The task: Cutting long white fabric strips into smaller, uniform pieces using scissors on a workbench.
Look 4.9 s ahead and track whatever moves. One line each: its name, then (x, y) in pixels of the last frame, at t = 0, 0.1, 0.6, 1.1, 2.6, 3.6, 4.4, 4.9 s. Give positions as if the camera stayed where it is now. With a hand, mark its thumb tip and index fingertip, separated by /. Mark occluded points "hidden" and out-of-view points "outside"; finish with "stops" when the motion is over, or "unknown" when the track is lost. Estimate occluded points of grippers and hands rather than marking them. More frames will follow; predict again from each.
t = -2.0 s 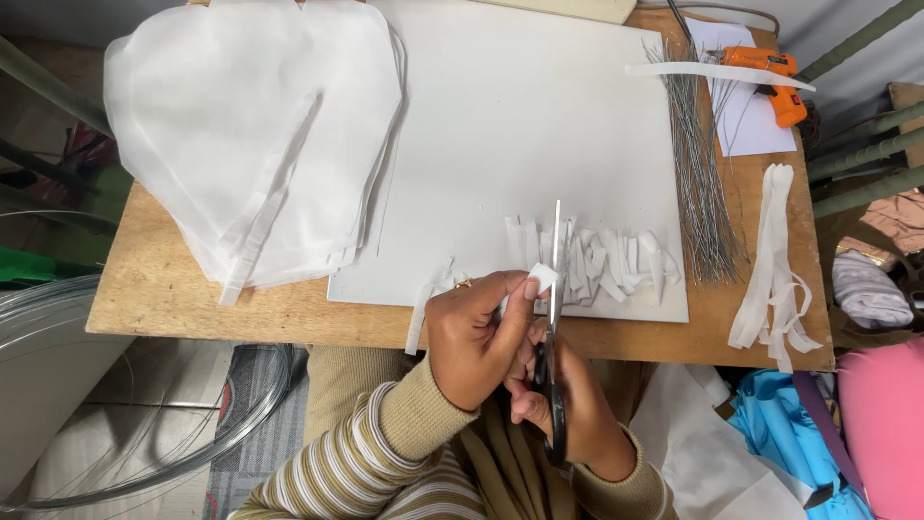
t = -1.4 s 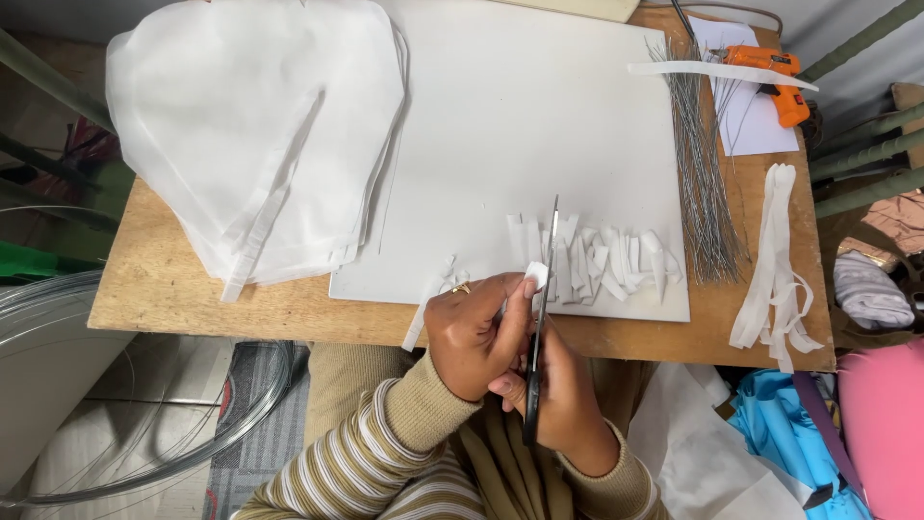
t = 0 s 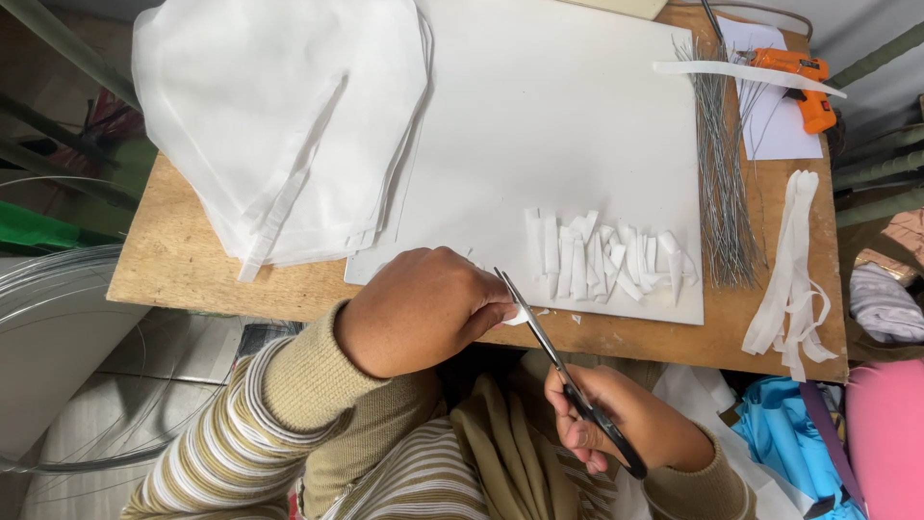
black-handled scissors: (554, 357) (554, 358) (555, 368) (575, 369) (761, 394) (660, 351) (721, 293) (701, 316)
bunch of long white fabric strips: (513, 316) (514, 318) (507, 322) (491, 316) (322, 187) stops
white fabric strip: hidden hidden hidden hidden hidden (534, 216) (589, 282) (576, 293)
left hand: (510, 311)/(506, 316) (510, 313)/(508, 317) (502, 312)/(502, 331) (495, 313)/(477, 334) (430, 61)/outside (536, 224)/(515, 213) (566, 278)/(568, 268) (585, 276)/(557, 289)
right hand: (557, 424)/(568, 417) (550, 429)/(572, 419) (550, 431)/(577, 419) (572, 432)/(592, 424) (755, 450)/(706, 419) (631, 410)/(628, 382) (634, 283)/(686, 295) (570, 315)/(644, 308)

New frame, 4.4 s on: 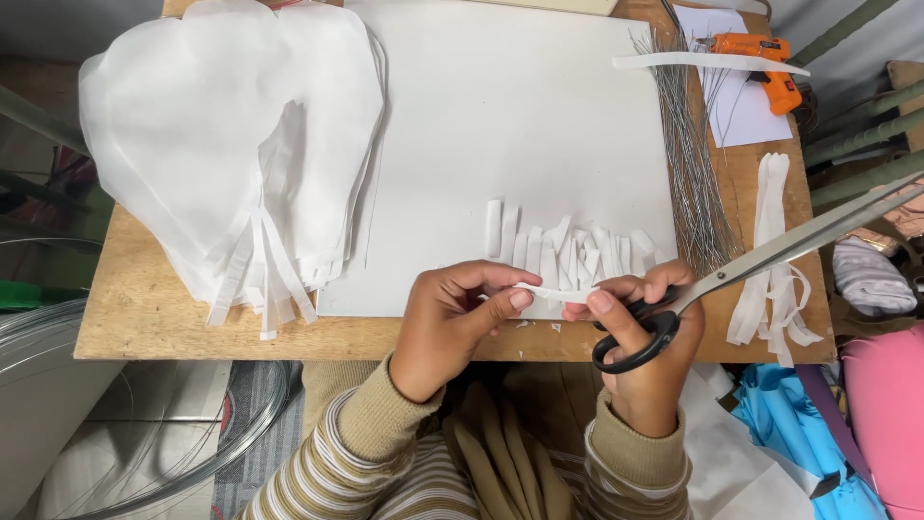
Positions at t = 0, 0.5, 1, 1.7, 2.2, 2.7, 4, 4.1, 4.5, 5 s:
black-handled scissors: (687, 295) (668, 321) (672, 273) (699, 303) (651, 285) (664, 292) (663, 369) (656, 366) (648, 359) (629, 310)
white fabric strip: (556, 295) (542, 308) (562, 308) (531, 295) (500, 312) (497, 315) (474, 335) (472, 336) (473, 342) (483, 361)
white fabric strip: (492, 228) (492, 228) (492, 228) (492, 228) (492, 228) (492, 228) hidden hidden (486, 222) (520, 302)
left hand: (531, 294)/(533, 283) (548, 292)/(522, 306) (544, 295)/(544, 306) (508, 296)/(490, 299) (462, 279)/(452, 269) (400, 261)/(410, 289) (493, 222)/(491, 226) (487, 225)/(484, 230) (479, 225)/(483, 225) (521, 307)/(515, 293)
right hand: (602, 291)/(654, 298) (539, 330)/(611, 316) (577, 301)/(619, 298) (582, 294)/(647, 305) (561, 337)/(608, 322) (590, 346)/(627, 333) (609, 396)/(639, 398) (600, 394)/(632, 393) (591, 390)/(622, 387) (526, 312)/(589, 318)

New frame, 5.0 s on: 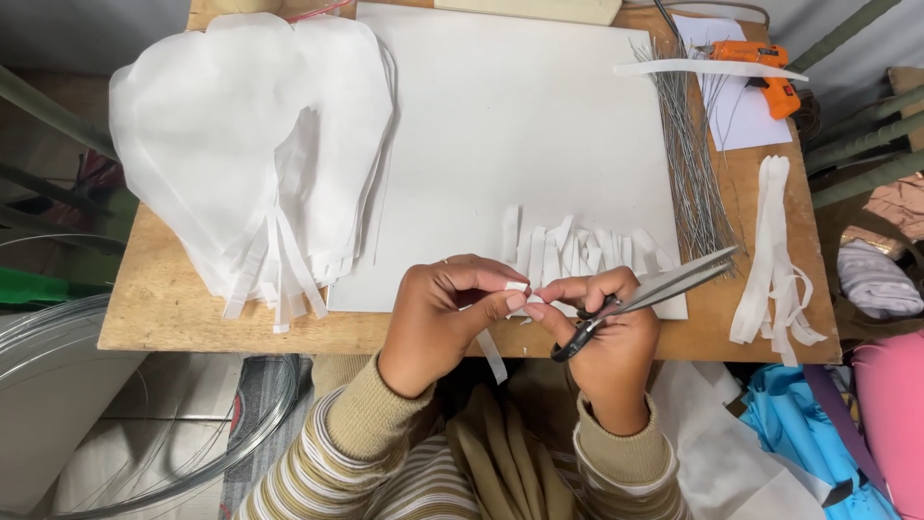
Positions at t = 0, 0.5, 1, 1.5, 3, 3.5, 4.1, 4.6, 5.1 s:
black-handled scissors: (632, 303) (669, 316) (661, 373) (667, 292) (743, 325) (687, 293) (679, 316) (681, 333) (654, 359)
white fabric strip: (489, 351) (494, 357) (497, 353) hidden (609, 339) (575, 333) (556, 314) (553, 328) (555, 338)
white fabric strip: (525, 296) (537, 301) (540, 297) (551, 288) (517, 314) (572, 322) (556, 314) (553, 328) (555, 338)
left hand: (527, 299)/(521, 286) (533, 316)/(531, 304) (524, 298)/(529, 293) (544, 336)/(553, 324) (511, 310)/(524, 308) (555, 327)/(573, 315) (551, 322)/(561, 301) (551, 327)/(559, 322) (555, 337)/(564, 334)
right hand: (532, 306)/(593, 311) (556, 297)/(621, 307) (567, 304)/(633, 332) (560, 302)/(608, 305) (644, 349)/(684, 358) (591, 326)/(628, 327) (584, 329)/(618, 338) (584, 320)/(633, 333) (572, 327)/(617, 338)

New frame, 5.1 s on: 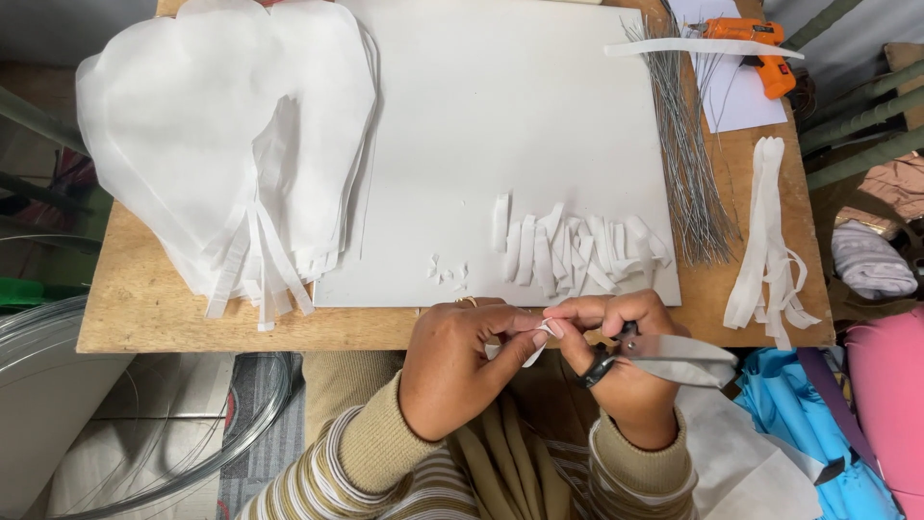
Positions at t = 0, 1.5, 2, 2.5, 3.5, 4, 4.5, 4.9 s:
black-handled scissors: (644, 351) (639, 284) (770, 274) (729, 286) (837, 340) (872, 353) (893, 360) (799, 349)
white fabric strip: (543, 332) (532, 313) (575, 307) (558, 313) (640, 349) (716, 356) (706, 370) (621, 371)
white fabric strip: (543, 332) (532, 313) (575, 307) (558, 313) (640, 349) (716, 356) (706, 370) (621, 371)
white fabric strip: (500, 221) (500, 221) (500, 221) (500, 221) (500, 221) (500, 221) (500, 221) (504, 248)
left hand: (542, 331)/(552, 327) (539, 326)/(525, 304) (509, 329)/(519, 317) (500, 330)/(493, 316) (549, 410)/(558, 344) (549, 411)/(550, 429) (501, 231)/(480, 233) (491, 210)/(478, 212)
right hand: (560, 321)/(606, 330) (540, 314)/(596, 310) (644, 275)/(713, 286) (619, 281)/(680, 303) (700, 329)/(734, 343) unknown

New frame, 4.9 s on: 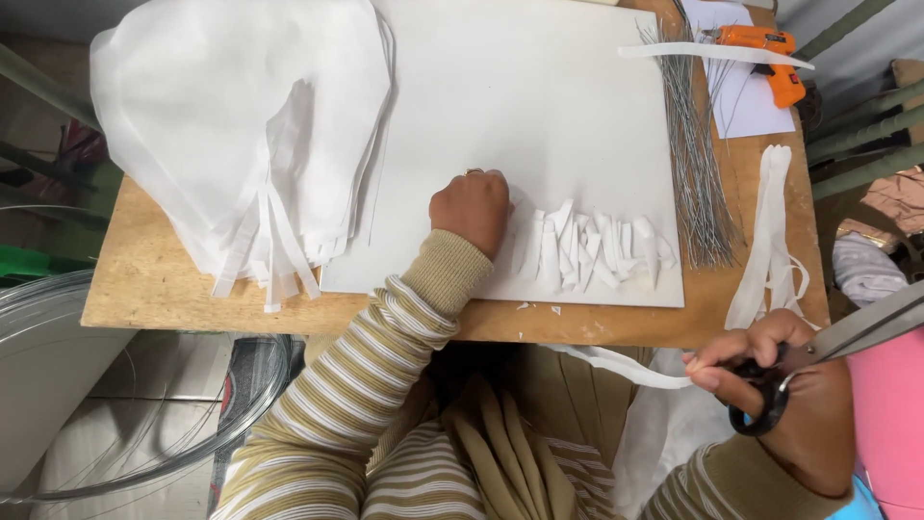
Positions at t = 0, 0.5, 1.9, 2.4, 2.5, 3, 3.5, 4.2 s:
black-handled scissors: (808, 352) (697, 296) (641, 274) (625, 272) (622, 275) (654, 271) (697, 306) (727, 359)
white fabric strip: (628, 368) (558, 333) (535, 331) (541, 329) (542, 335) (527, 339) (550, 355) (584, 386)
white fabric strip: (628, 368) (558, 333) (535, 331) (541, 329) (542, 335) (527, 339) (550, 355) (572, 376)
white fabric strip: (517, 242) (525, 284) (540, 311) (542, 318) (543, 324) (548, 318) (522, 303) (475, 306)
left hand: (502, 205)/(489, 206) (515, 271)/(519, 276) (525, 303)/(518, 313) (527, 315)/(528, 319) (533, 317)/(529, 320) (550, 337)/(541, 313) (456, 260)/(456, 259) (323, 228)/(329, 235)
right hand: (700, 369)/(760, 366) (599, 313)/(644, 314) (551, 309)/(606, 307) (549, 314)/(598, 308) (548, 319)/(594, 310) (561, 315)/(608, 307) (601, 338)/(649, 331) (634, 378)/(683, 376)

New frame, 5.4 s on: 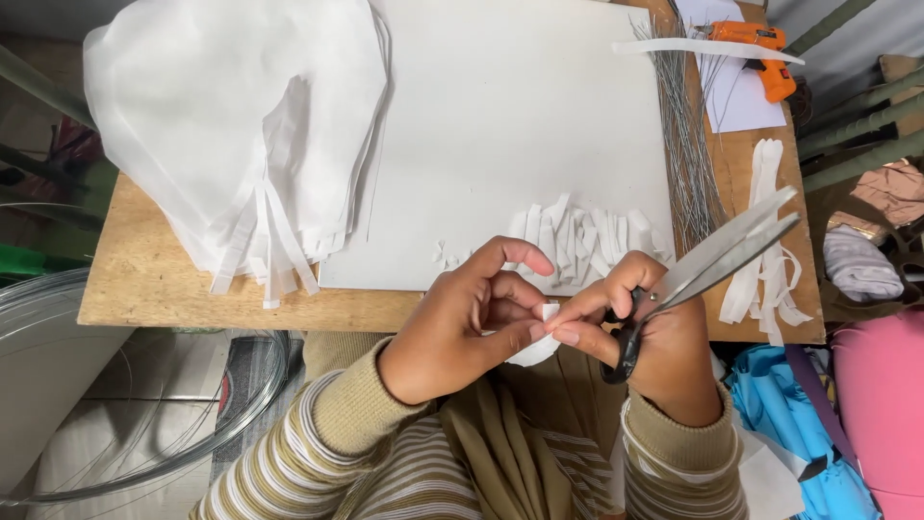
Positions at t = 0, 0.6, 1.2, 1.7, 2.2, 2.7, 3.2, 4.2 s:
black-handled scissors: (657, 298) (661, 318) (657, 286) (750, 266) (669, 246) (632, 286) (552, 321) (540, 310)
white fabric strip: (536, 350) (543, 342) (551, 315) (567, 318) (567, 293) (532, 271) (535, 273) (522, 287)
white fabric strip: (536, 350) (543, 342) (551, 315) (567, 318) (567, 293) (532, 271) (535, 273) (522, 287)
white fabric strip: (546, 321) (548, 322) (551, 315) (560, 315) (567, 293) (532, 271) (535, 273) (522, 287)
left hand: (543, 329)/(548, 276) (534, 319)/(545, 265) (542, 338)/(551, 347) (434, 395)/(440, 412) (567, 303)/(584, 285) (526, 279)/(541, 290) (533, 277)/(538, 311) (522, 280)/(531, 310)
right hand: (558, 325)/(613, 313) (553, 309)/(611, 304) (568, 289)/(626, 299) (627, 287)/(696, 299) (572, 286)/(634, 280) (573, 347)/(584, 312) (511, 378)/(543, 351) (503, 370)/(535, 342)

